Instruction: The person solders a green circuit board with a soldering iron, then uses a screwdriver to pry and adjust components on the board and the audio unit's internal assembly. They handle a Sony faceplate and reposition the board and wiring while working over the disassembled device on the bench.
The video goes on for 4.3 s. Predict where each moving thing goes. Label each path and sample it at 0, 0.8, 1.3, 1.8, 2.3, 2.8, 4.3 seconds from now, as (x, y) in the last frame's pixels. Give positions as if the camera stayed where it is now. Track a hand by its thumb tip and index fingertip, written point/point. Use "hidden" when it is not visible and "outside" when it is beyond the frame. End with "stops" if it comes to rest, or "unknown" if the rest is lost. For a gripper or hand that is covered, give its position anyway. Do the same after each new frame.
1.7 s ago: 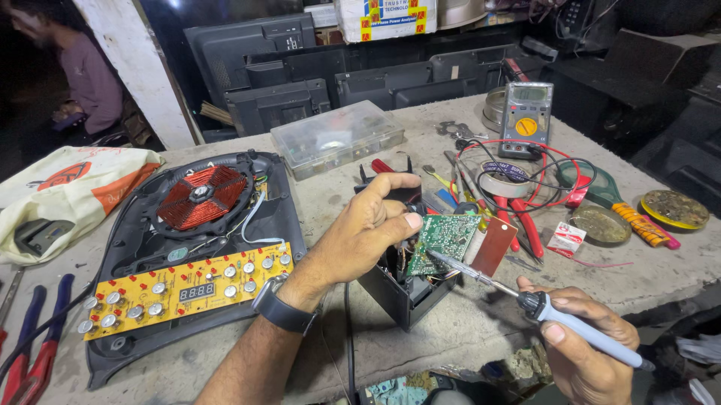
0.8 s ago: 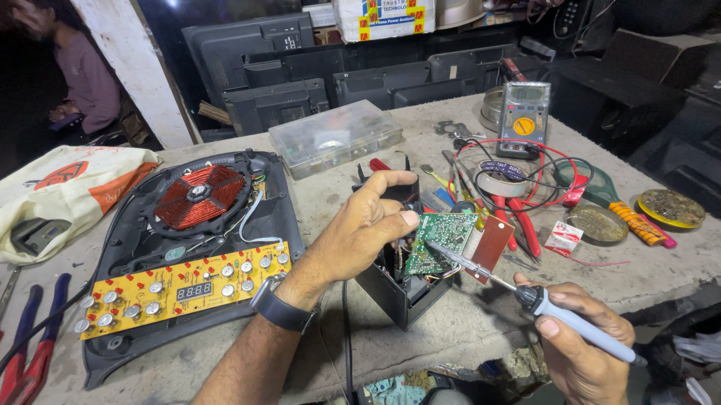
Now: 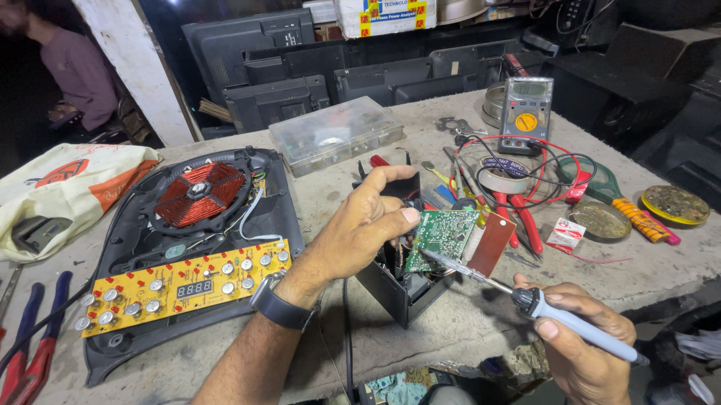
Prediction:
soldering iron with grey-blue handle: (532, 301) (549, 286) (544, 303) (540, 295) (538, 294) (537, 294) (544, 292)
left hand: (412, 214)/(415, 174) (415, 216)/(413, 173) (413, 215)/(411, 172) (414, 215)/(414, 172) (414, 215)/(409, 170) (415, 215)/(411, 171) (416, 221)/(422, 186)
right hand: (543, 327)/(551, 306) (570, 308)/(574, 288) (560, 329)/(567, 306) (554, 322)/(560, 298) (553, 320)/(562, 297) (553, 318)/(559, 299) (572, 309)/(570, 289)

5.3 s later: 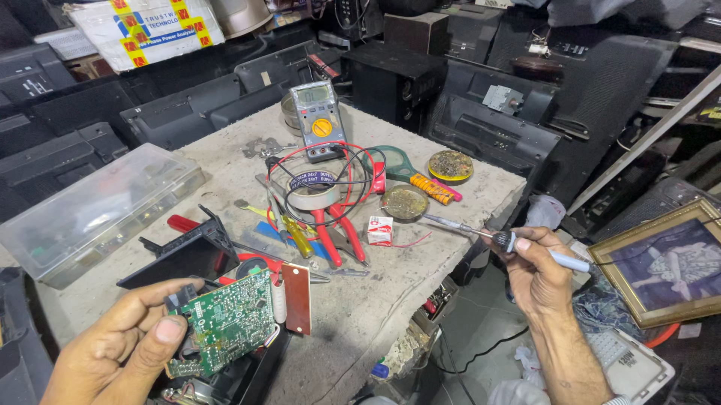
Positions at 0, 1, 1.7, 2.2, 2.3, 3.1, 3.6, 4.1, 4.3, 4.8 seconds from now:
soldering iron with grey-blue handle: (509, 242) (503, 240) (469, 291) (366, 340) (364, 341) (374, 332) (404, 305) (428, 294) (442, 289) (487, 268)
green and brown circuit board with display: (231, 321) (232, 319) (244, 313) (244, 314) (244, 312) (244, 314) (243, 314) (244, 315) (240, 316) (248, 320)
left hand: (175, 325)/(188, 291) (174, 321)/(190, 279) (186, 313)/(189, 262) (178, 318)/(179, 259) (177, 316)/(179, 258) (176, 316)/(175, 255) (175, 316)/(173, 254) (180, 314)/(192, 264) (179, 315)/(197, 269) (190, 323)/(214, 287)
right hand: (522, 243)/(519, 236) (519, 240)/(513, 232) (466, 309)/(469, 277) (378, 351)/(372, 321) (376, 354)/(369, 325) (386, 347)/(382, 317) (421, 322)/(419, 292) (448, 310)/(444, 284) (463, 303)/(457, 280) (496, 288)/(488, 269)

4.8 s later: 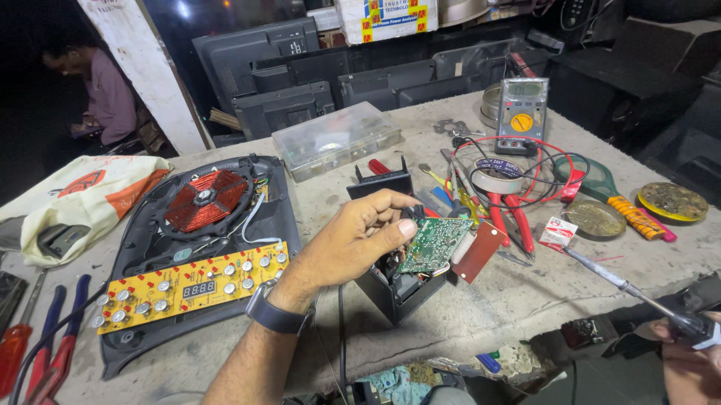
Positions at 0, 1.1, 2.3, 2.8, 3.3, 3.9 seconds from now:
soldering iron with grey-blue handle: (682, 322) (696, 347) outside outside outside (707, 311)
green and brown circuit board with display: (436, 245) (432, 243) (412, 247) (462, 284) (424, 310) (403, 303)
black plastic device casing: (397, 281) (397, 281) (397, 281) (424, 258) (387, 250) (382, 243)
left hand: (410, 224)/(421, 212) (406, 233)/(416, 213) (386, 241)/(396, 212) (416, 304)/(453, 261) (386, 337)/(395, 318) (376, 297)/(354, 257)
right hand: (685, 347)/(681, 324) (716, 368)/(701, 349) outside outside outside (692, 304)/(690, 312)

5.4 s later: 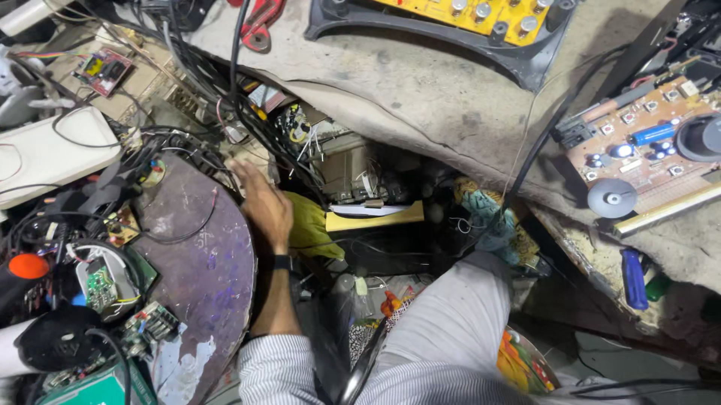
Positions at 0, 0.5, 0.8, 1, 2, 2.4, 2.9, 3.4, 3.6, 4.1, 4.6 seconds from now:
green and brown circuit board with display: (648, 152) (648, 152) (648, 152) (648, 152) (648, 152) (623, 159) (599, 171) (585, 166) (587, 168) stops
narrow circuit board strip: (608, 109) (608, 109) (608, 109) (608, 109) (608, 109) (608, 109) (612, 104) (617, 99) (620, 99) (624, 97) (627, 96)
left hand: (273, 185)/(235, 156) (245, 158)/(199, 123) (250, 153)/(207, 117) (259, 149)/(223, 122) (416, 213)/(411, 211) (501, 202)/(510, 188) (567, 159)/(567, 174) (571, 149)/(569, 170) (570, 153)/(572, 167) (571, 150)/(571, 165) (572, 151)/(572, 160)

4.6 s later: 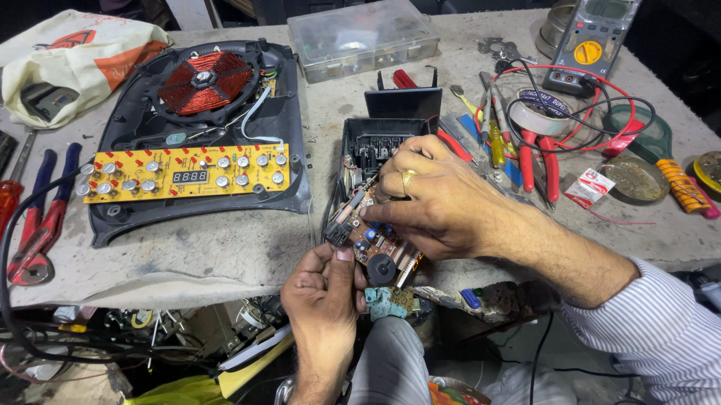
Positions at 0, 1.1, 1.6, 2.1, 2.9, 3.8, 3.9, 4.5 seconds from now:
green and brown circuit board with display: (381, 240) (380, 240) (382, 241) (382, 241) (381, 235) (384, 232) (396, 229) (401, 225)
narrow circuit board strip: (353, 205) (354, 201) (355, 203) (355, 202) (359, 202) (359, 200) (360, 209) (374, 202)
left hand: (344, 250)/(352, 252) (346, 250)/(355, 249) (345, 250)/(355, 249) (345, 249)/(354, 248) (349, 249)/(357, 245) (357, 256)/(363, 253) (374, 262)/(376, 256) (351, 250)/(342, 222)
right hand: (400, 235)/(368, 216) (410, 246)/(356, 226) (405, 239)/(354, 230) (401, 247)/(357, 226) (406, 232)/(371, 213) (405, 232)/(383, 199) (406, 254)/(405, 161) (390, 279)/(411, 141)

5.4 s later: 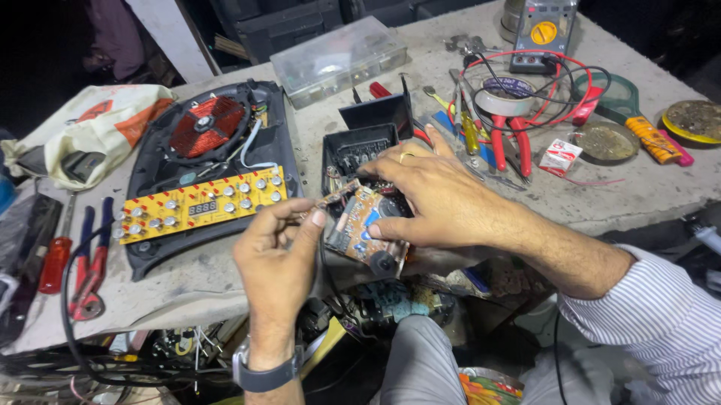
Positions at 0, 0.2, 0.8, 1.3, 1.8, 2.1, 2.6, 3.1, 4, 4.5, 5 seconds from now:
narrow circuit board strip: (332, 199) (327, 202) (336, 208) (330, 214) stops
yellow-handled screwdriver: (469, 129) (469, 129) (469, 129) (469, 129) (469, 131) (463, 123) (470, 191) (424, 209) (423, 215) (424, 216) (416, 220)
left hand: (317, 215)/(308, 202) (316, 221)/(306, 205) (317, 228)/(316, 223) (328, 230)/(314, 210) (328, 228)/(315, 212) stops
right hand: (379, 234)/(369, 171) (370, 210)/(359, 179) (359, 206)/(350, 191) (358, 205)/(351, 187) (488, 131)/(476, 121) (463, 154)/(465, 138) (449, 189)/(458, 171) (404, 213)/(408, 198) (402, 222)/(402, 207) (402, 223)/(403, 209) (395, 228)/(394, 213)

